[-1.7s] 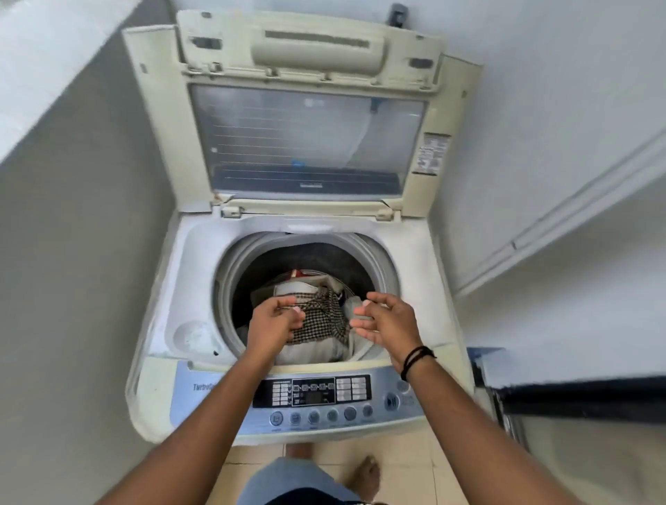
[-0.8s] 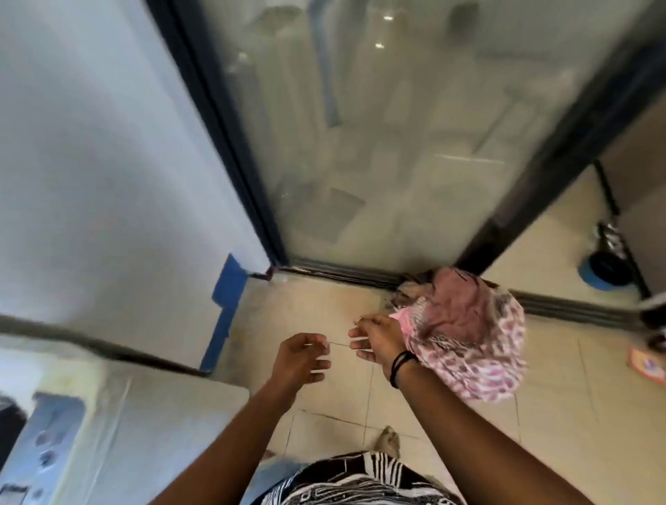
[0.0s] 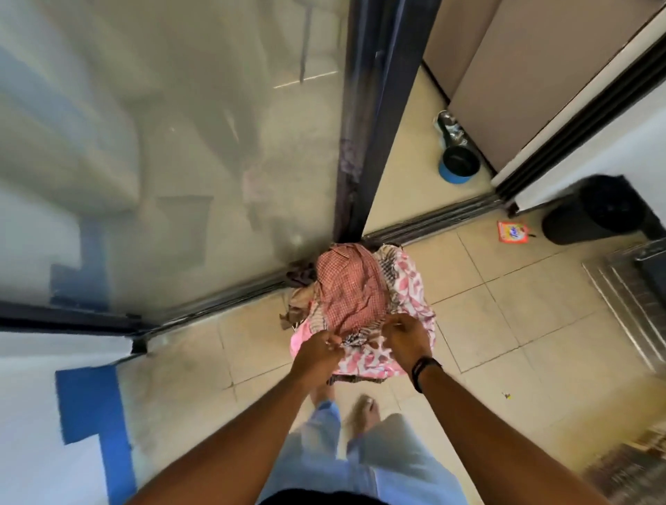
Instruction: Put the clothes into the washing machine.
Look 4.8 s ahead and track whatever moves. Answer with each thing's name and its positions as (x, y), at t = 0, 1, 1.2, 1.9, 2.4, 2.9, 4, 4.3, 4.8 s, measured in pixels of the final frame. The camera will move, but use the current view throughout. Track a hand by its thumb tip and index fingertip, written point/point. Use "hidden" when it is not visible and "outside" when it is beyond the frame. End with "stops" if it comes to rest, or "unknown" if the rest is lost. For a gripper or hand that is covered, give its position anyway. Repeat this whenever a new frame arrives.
red checked cloth: (351, 288) (351, 285) (352, 283) (392, 313) (399, 242) (352, 288) hidden hidden outside
left hand: (344, 352)/(342, 344) (331, 280)/(322, 273) (332, 266)/(327, 269) (422, 273)/(422, 269) (412, 167)/(412, 151) (261, 300)/(253, 288) unknown
right hand: (384, 334)/(380, 329) (364, 310)/(365, 316) (363, 315)/(368, 313) (402, 288)/(406, 295) (473, 303)/(460, 296) (465, 275)/(458, 272) unknown

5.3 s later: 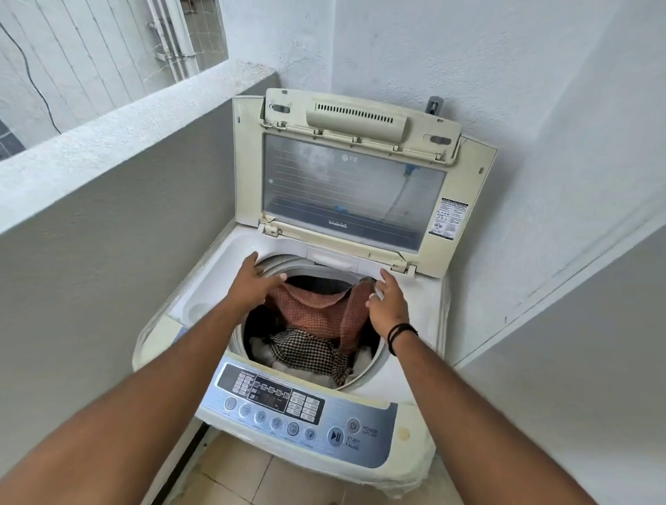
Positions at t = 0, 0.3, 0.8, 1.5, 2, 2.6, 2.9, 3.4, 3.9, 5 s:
left hand: (285, 275)/(257, 254) (293, 319)/(284, 306) (294, 362)/(296, 356) outside outside outside outside unknown
right hand: (373, 299)/(378, 273) (360, 320)/(369, 301) (368, 383)/(366, 377) outside outside outside outside unknown

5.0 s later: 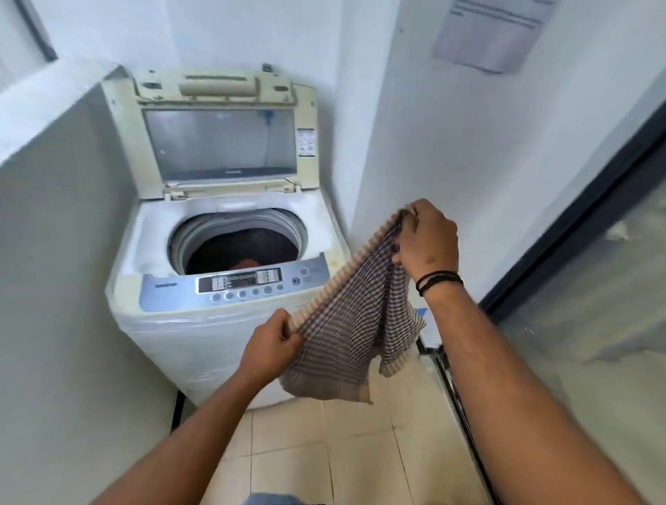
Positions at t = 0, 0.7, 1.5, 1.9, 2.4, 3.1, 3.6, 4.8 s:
purple and beige checked cloth: (354, 318) (294, 152) (251, 253) (247, 222) (237, 224) (244, 259) (244, 259) hidden
left hand: (295, 338)/(290, 337) (211, 174)/(223, 175) (204, 261)/(206, 265) (184, 202)/(191, 203) (175, 224)/(174, 225) (223, 247)/(224, 251) (366, 308)/(362, 307) outside
right hand: (408, 211)/(400, 221) (340, 55)/(327, 50) (300, 239)/(298, 247) (302, 197)/(297, 201) (294, 217)/(287, 217) (302, 235)/(298, 237) (401, 328)/(397, 328) outside

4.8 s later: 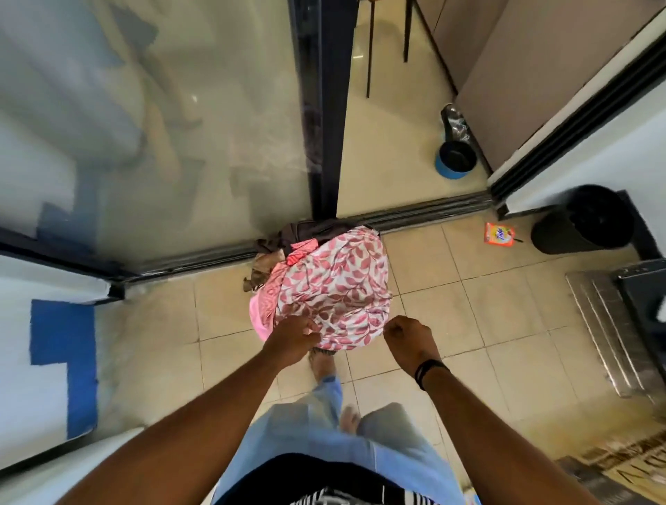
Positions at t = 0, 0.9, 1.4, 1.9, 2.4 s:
red and white leaf-patterned curtain: (335, 288) (335, 277) (342, 256) (344, 254) (314, 240)
left hand: (321, 340)/(317, 333) (297, 290)/(291, 296) (330, 268)/(336, 280) (336, 211)/(335, 235) (299, 280)/(263, 254)
right hand: (391, 333)/(384, 337) (325, 312)/(329, 313) (329, 300)/(343, 271) (360, 286)/(365, 275) (357, 218)/(343, 204)

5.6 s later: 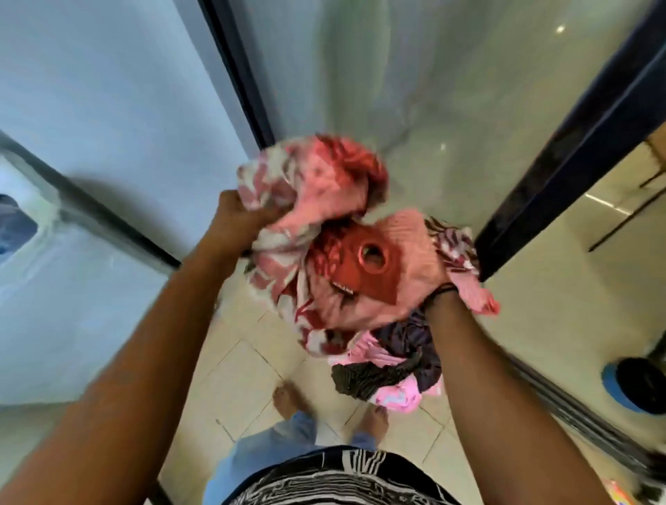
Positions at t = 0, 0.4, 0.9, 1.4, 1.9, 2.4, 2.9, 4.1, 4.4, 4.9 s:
red and white leaf-patterned curtain: (338, 245) (272, 317) (35, 282) outside outside outside outside outside stops
left hand: (294, 211)/(274, 203) (252, 322)/(221, 290) (49, 290)/(37, 272) outside outside outside outside (14, 195)/(17, 202) (123, 273)/(131, 268) (244, 365)/(250, 362)
right hand: (414, 256)/(386, 260) (216, 288)/(247, 293) outside outside outside outside outside (38, 199)/(36, 207) (164, 276)/(153, 278) (265, 372)/(256, 372)

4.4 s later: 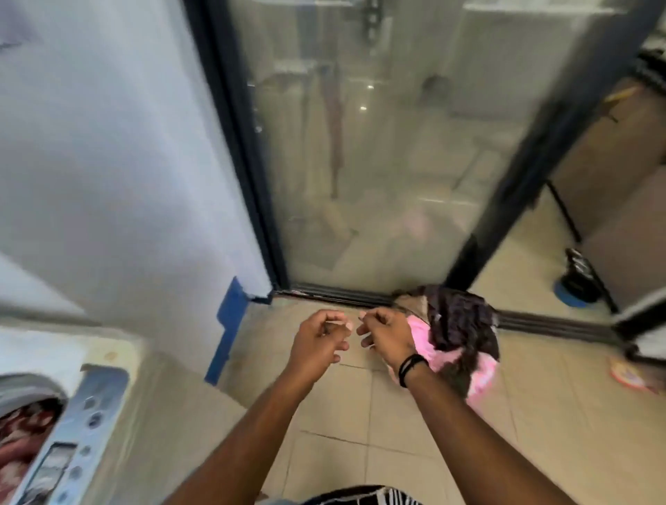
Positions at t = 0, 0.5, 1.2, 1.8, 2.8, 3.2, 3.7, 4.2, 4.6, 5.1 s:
dark brown checked cloth: (458, 373) (458, 373) (458, 373) (462, 364) (512, 266) (522, 274) (497, 262) (416, 293) (300, 353) (33, 393)
left hand: (347, 327)/(348, 321) (459, 363)/(459, 360) (448, 363)/(442, 366) (451, 370)/(436, 379) (520, 234)/(517, 230) (543, 224)/(549, 219) (507, 230)/(513, 221) (411, 263)/(408, 240) (291, 396)/(294, 406) (85, 468)/(103, 474)
right hand: (364, 320)/(359, 326) (468, 364)/(465, 367) (470, 376)/(465, 378) (443, 387)/(448, 397) (524, 257)/(539, 264) (562, 264)/(561, 264) (520, 261)/(511, 249) (417, 260)/(406, 264) (292, 282)/(289, 288) outside

